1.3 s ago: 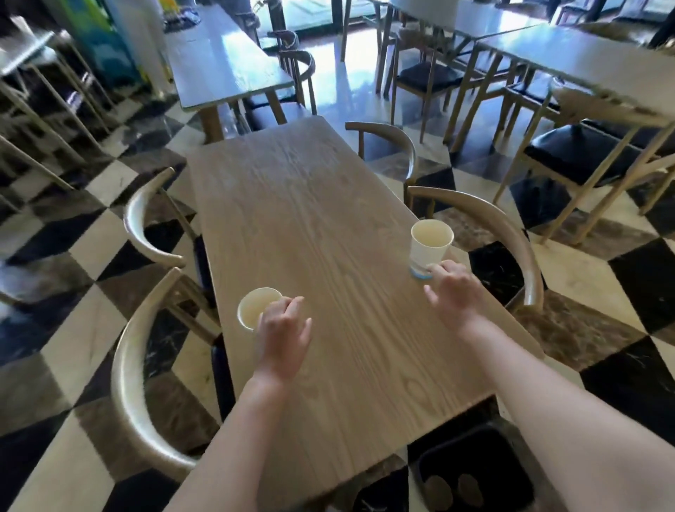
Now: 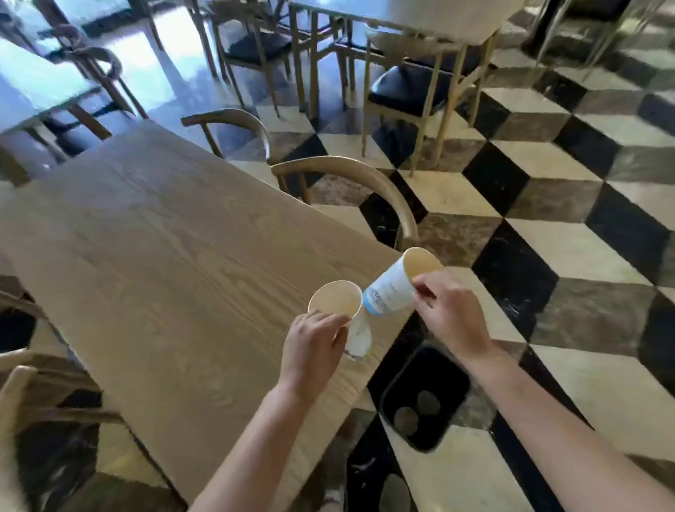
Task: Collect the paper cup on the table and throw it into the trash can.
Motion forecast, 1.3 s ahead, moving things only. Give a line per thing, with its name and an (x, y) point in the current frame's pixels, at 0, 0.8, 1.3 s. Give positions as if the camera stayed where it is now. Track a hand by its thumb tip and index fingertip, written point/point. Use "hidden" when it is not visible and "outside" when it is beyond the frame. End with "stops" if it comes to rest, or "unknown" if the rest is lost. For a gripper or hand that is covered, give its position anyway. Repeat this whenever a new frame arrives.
white paper cup: (343, 317) (440, 397) (428, 392)
white paper cup with blue base: (400, 282) (477, 397) (450, 397)
left hand: (342, 332)/(350, 326) (432, 399)/(438, 395) (423, 394)/(428, 389)
right hand: (416, 294)/(416, 288) (476, 402)/(477, 409) (449, 404)/(448, 400)

